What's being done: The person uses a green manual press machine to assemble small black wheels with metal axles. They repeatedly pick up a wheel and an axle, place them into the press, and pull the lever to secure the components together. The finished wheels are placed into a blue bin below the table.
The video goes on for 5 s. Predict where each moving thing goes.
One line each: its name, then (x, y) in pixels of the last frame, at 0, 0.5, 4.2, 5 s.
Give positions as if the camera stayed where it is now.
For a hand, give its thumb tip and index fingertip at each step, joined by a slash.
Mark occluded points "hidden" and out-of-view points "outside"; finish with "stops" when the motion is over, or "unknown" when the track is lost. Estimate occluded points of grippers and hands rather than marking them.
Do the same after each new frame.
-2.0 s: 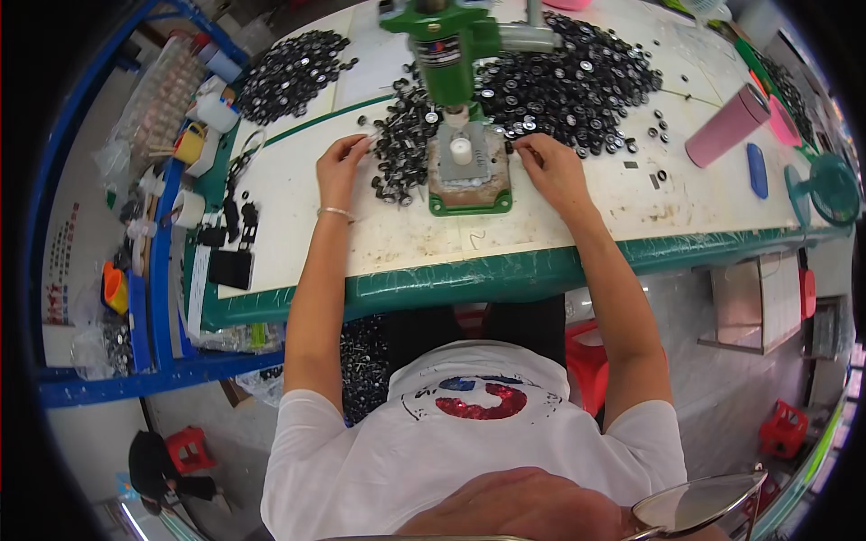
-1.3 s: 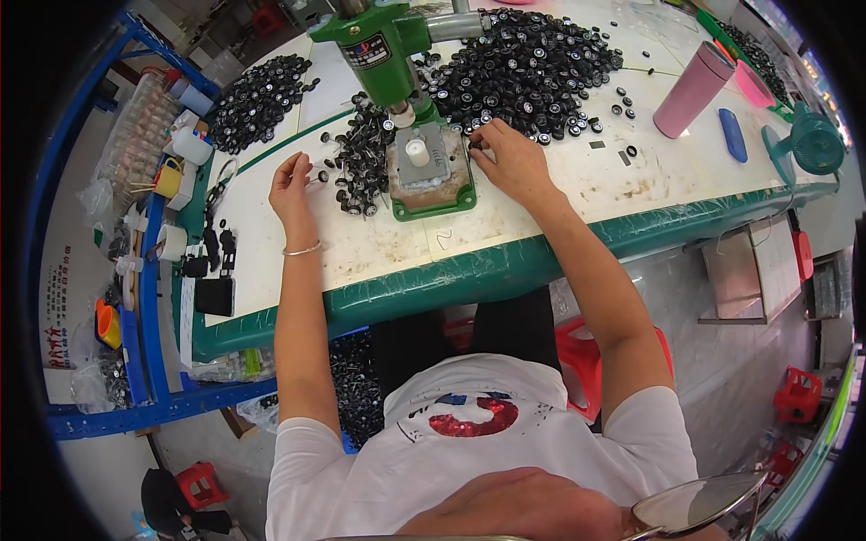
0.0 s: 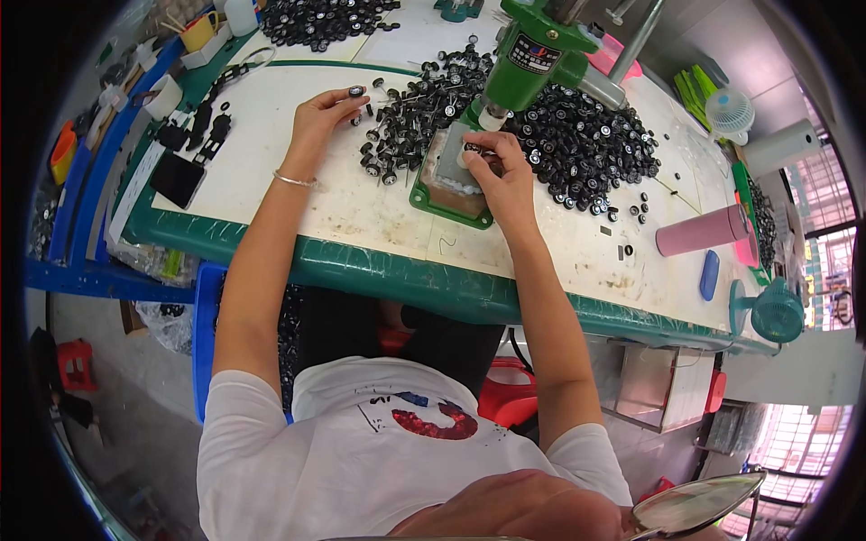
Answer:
bunch of black wheels on axles: (356, 92) (350, 88) (475, 148) (373, 92)
left hand: (359, 100)/(362, 92) (352, 95)/(353, 92) (479, 149)/(483, 141) (387, 97)/(392, 88)
right hand: (468, 160)/(468, 141) (464, 158)/(465, 140) (762, 48)/(727, 57) (687, 18)/(669, 19)

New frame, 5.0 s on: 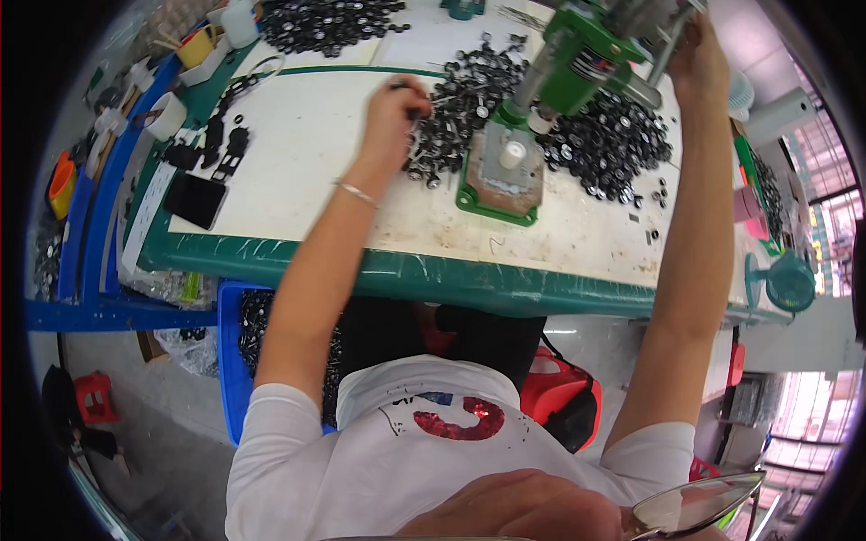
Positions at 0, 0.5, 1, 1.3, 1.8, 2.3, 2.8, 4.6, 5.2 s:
bunch of black wheels on axles: (403, 95) (365, 122) (455, 109) (452, 115) (479, 130) (493, 129) (492, 131) (376, 100) (434, 107)
small black wheel: hidden (551, 157) (549, 147) (521, 144) (512, 150) (512, 150) (512, 150) hidden hidden
black wheel with metal axle: hidden (385, 125) (484, 101) (484, 106) (516, 127) (527, 131) (526, 134) hidden hidden
small black wheel: hidden hidden hidden hidden hidden hidden hidden (555, 166) (520, 149)
black wheel with metal axle: hidden hidden hidden hidden hidden hidden hidden (408, 104) (468, 122)
left hand: (419, 100)/(423, 91) (376, 127)/(375, 121) (487, 115)/(482, 108) (484, 121)/(482, 113) (510, 139)/(505, 134) (525, 140)/(523, 133) (524, 141)/(522, 134) (406, 111)/(406, 103) (460, 119)/(467, 116)
right hand: (699, 17)/(683, 18) (551, 169)/(555, 147) (552, 146)/(549, 140) (520, 137)/(518, 139) (522, 137)/(517, 133) (683, 55)/(657, 47) outside (545, 172)/(549, 161) (526, 139)/(515, 137)

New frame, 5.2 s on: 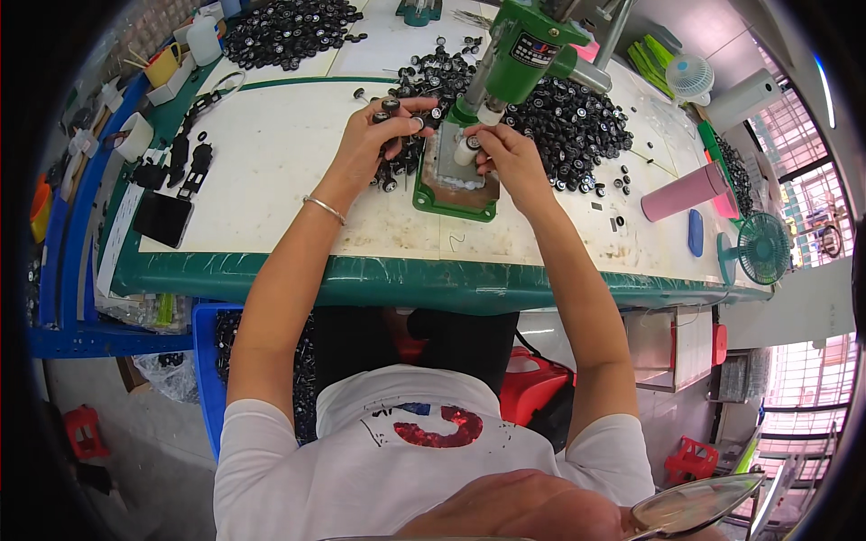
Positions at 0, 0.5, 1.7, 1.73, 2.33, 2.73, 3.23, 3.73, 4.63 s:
metal press lever: (613, 35) (613, 35) (622, 45) (622, 49) (625, 58) (631, 53) (616, 32) (609, 39) (609, 39)
bunch of black wheels on axles: (387, 110) (405, 122) (451, 123) (451, 125) (441, 125) (451, 131) (401, 100) (355, 87) (411, 109)
black wheel with metal axle: (421, 122) (445, 117) (489, 134) (488, 135) (479, 136) hidden hidden hidden hidden
small black wheel: hidden hidden hidden hidden hidden hidden hidden (512, 150) (469, 143)
left hand: (413, 120)/(420, 117) (444, 128)/(440, 118) (484, 141)/(483, 132) (485, 142)/(484, 133) (481, 140)/(480, 131) (489, 143)/(488, 132) (430, 100)/(427, 98) (369, 94)/(351, 99) (444, 118)/(442, 116)
right hand: (481, 136)/(470, 135) (512, 121)/(499, 118) outside outside (727, 8)/(708, 40) (708, 7)/(687, 22) outside (513, 161)/(512, 148) (474, 150)/(470, 134)

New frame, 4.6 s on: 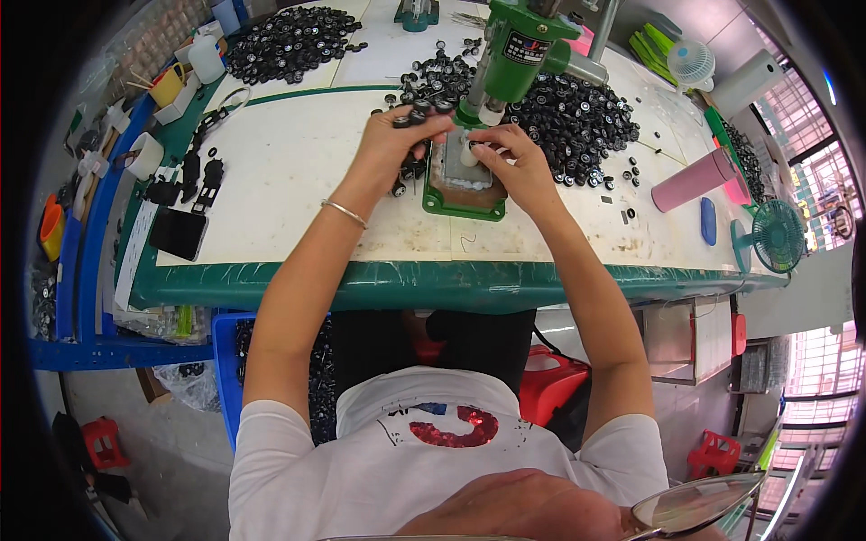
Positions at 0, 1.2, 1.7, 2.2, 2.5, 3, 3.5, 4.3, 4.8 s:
bunch of black wheels on axles: (414, 115) (456, 128) (457, 132) (465, 130) (395, 106) (356, 134) (394, 139) (424, 125) (453, 123)
small black wheel: hidden hidden hidden hidden hidden (530, 162) (528, 166) (472, 145) (473, 148)
left hand: (446, 122)/(445, 120) (486, 138)/(475, 119) (485, 145)/(479, 127) (498, 142)/(492, 132) (418, 114)/(416, 109) (376, 144)/(369, 140) (419, 133)/(429, 114) (454, 134)/(452, 128) (486, 135)/(478, 132)
right hand: (479, 151)/(474, 136) outside outside/(690, 14) outside outside (533, 168)/(533, 159) (530, 171)/(532, 164) (478, 139)/(471, 133) (604, 62)/(589, 56)

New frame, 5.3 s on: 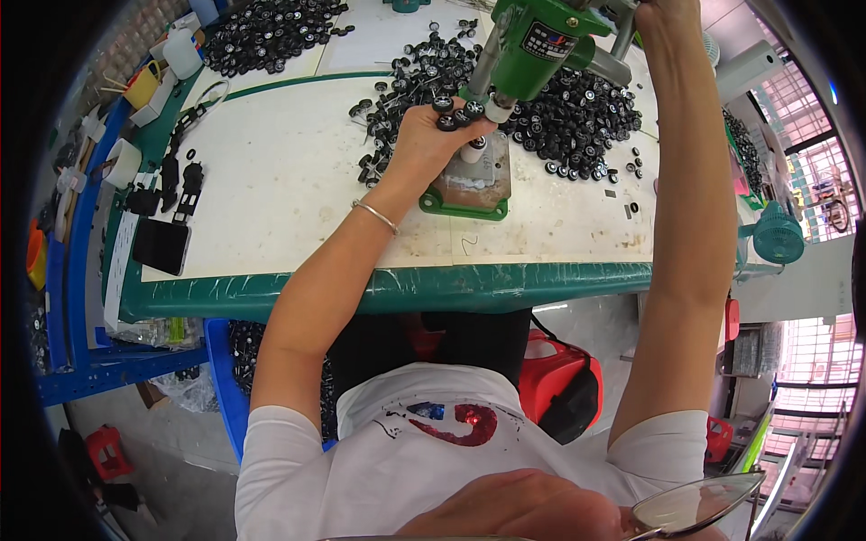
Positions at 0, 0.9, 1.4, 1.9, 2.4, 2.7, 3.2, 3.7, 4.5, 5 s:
metal press lever: (625, 32) (698, 57) (636, 20) (647, 26) (647, 26) (647, 26) (647, 26) (647, 26) (630, 37) (649, 58)
bunch of black wheels on axles: (456, 114) (456, 119) (419, 95) (353, 92) (334, 91) (373, 98) (418, 115) (448, 116) (454, 113) (444, 115)
small black wheel: hidden hidden hidden hidden (553, 174) (520, 146) (478, 139) stops
left hand: (493, 130)/(483, 121) (490, 136)/(479, 130) (454, 101)/(451, 95) (369, 104)/(346, 117) (361, 99)/(355, 102) (407, 102)/(408, 95) (460, 128)/(454, 118) (488, 136)/(476, 126) (499, 133)/(489, 117) (491, 134)/(483, 119)
right hand: outside (752, 29)/(733, 56) outside (586, 132)/(583, 126) (549, 175)/(555, 167) (516, 153)/(519, 138) (478, 150)/(477, 132) (558, 104)/(555, 87) outside unknown

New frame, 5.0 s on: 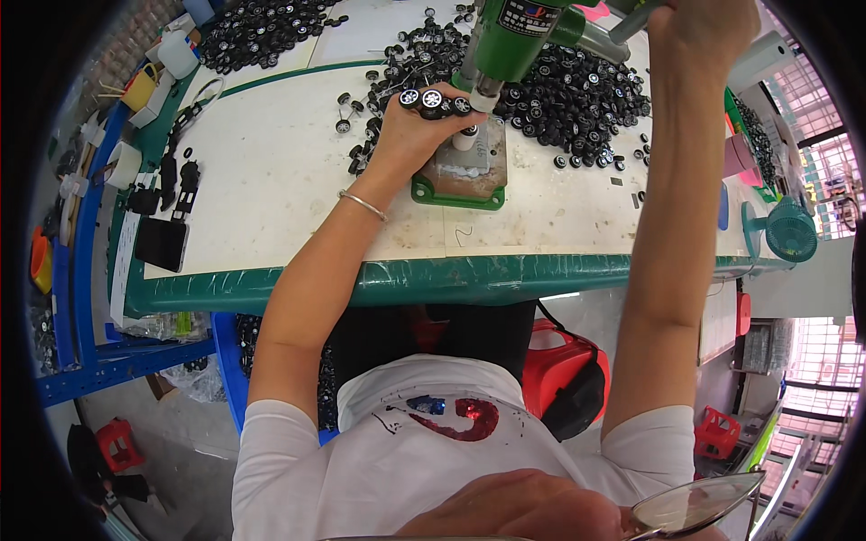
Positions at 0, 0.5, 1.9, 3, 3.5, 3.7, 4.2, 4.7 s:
metal press lever: (633, 22) (638, 29) (624, 16) outside (631, 5) stops
bunch of black wheels on axles: (433, 103) (437, 100) (249, 292) hidden hidden hidden hidden hidden
left hand: (483, 120)/(475, 105) (484, 119)/(476, 104) (269, 321)/(264, 300) (415, 86)/(399, 70) (387, 145)/(373, 107) (362, 192)/(348, 153) (374, 172)/(369, 157) (352, 148)/(342, 136)

